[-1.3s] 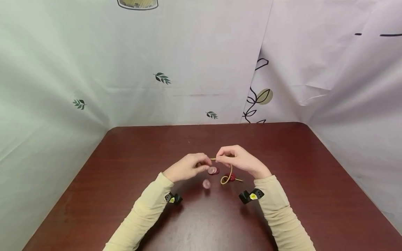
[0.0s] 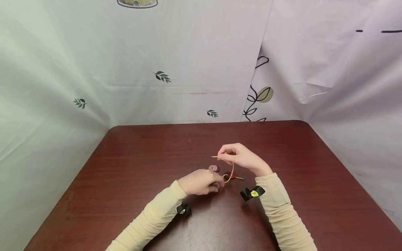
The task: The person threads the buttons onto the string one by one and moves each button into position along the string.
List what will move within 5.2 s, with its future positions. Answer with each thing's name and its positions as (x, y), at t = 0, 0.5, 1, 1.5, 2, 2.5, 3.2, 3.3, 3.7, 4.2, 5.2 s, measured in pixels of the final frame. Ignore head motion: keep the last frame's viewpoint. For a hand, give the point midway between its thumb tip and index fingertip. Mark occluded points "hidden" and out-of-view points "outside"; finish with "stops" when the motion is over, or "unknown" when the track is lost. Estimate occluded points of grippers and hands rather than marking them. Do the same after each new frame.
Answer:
pink button: (215, 185) (213, 171) (215, 163) (213, 161) (214, 161) (214, 161) (214, 162) (214, 162) (215, 163) (216, 162) (218, 160)
left hand: (217, 192) (216, 176) (217, 167) (214, 163) (215, 163) (215, 164) (216, 163) (216, 163) (217, 163) (216, 164) (212, 160)

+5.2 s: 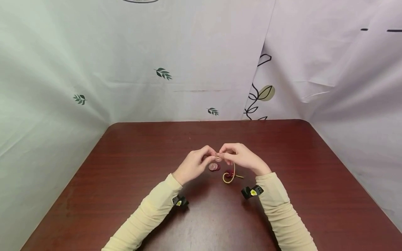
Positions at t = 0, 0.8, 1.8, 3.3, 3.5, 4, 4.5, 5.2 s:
yellow string: (234, 172) (224, 159) (217, 160) (214, 163) (212, 165) (206, 167) (222, 163) (226, 167)
pink button: (219, 158) (222, 159) (227, 169) (225, 174) stops
left hand: (213, 158) (202, 148) (196, 149) (194, 148) (194, 148) (195, 149) (201, 154) (214, 170)
right hand: (218, 158) (223, 160) (228, 171) (227, 171) (227, 170) (208, 147) (207, 153) (211, 157)

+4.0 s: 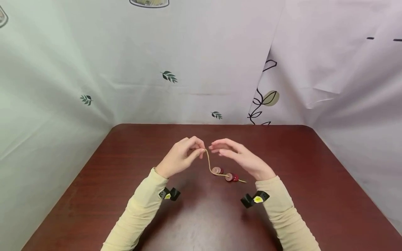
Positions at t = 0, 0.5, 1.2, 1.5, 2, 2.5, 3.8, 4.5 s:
yellow string: (211, 171) (227, 167) (230, 171) (230, 171) (231, 172) (232, 172) (234, 172) (235, 172)
pink button: (215, 170) (215, 170) (215, 170) (213, 172) (209, 174) (207, 175) (203, 175) (204, 163)
left hand: (201, 152) (206, 157) (218, 173) (216, 180) (210, 179) (205, 179) (200, 180) (203, 165)
right hand: (213, 150) (212, 157) (216, 160) (217, 161) (216, 162) (217, 162) (220, 163) (221, 162)

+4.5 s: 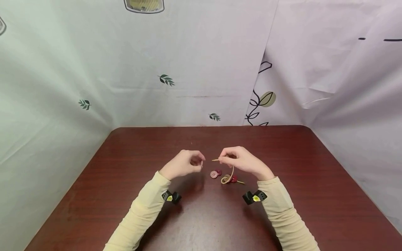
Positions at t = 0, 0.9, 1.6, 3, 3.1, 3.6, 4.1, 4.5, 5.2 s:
yellow string: (232, 173) (231, 174) (230, 175) (230, 174) (230, 174) (230, 174) (218, 170) stops
pink button: (202, 165) (208, 160) (211, 161) (215, 160) (215, 160) (217, 161) (219, 164) (220, 170) (225, 175)
left hand: (200, 166) (206, 163) (209, 165) (211, 163) (211, 163) (209, 160) (206, 155) (201, 153) (200, 154)
right hand: (218, 163) (215, 164) (213, 165) (214, 162) (214, 162) (216, 164) (218, 167) (219, 172) (225, 177)

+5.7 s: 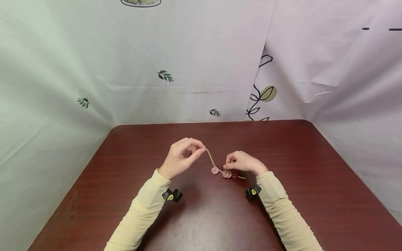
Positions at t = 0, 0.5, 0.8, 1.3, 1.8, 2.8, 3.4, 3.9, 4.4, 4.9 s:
yellow string: (215, 166) (210, 171) (225, 165) (227, 164) (229, 164) (230, 165) (231, 166) (231, 166) (234, 165) (235, 165)
pink button: (215, 171) (215, 171) (215, 171) (215, 171) (215, 171) (214, 172) (210, 171) (210, 166) (211, 159) (213, 155)
left hand: (201, 152) (205, 155) (205, 154) (205, 157) (214, 169) (215, 180) (216, 173) (216, 168) (214, 162) (213, 156)
right hand: (225, 170) (209, 148) (208, 155) (214, 154) (216, 153) (216, 155) (216, 158) (218, 158) (220, 155) (220, 155)

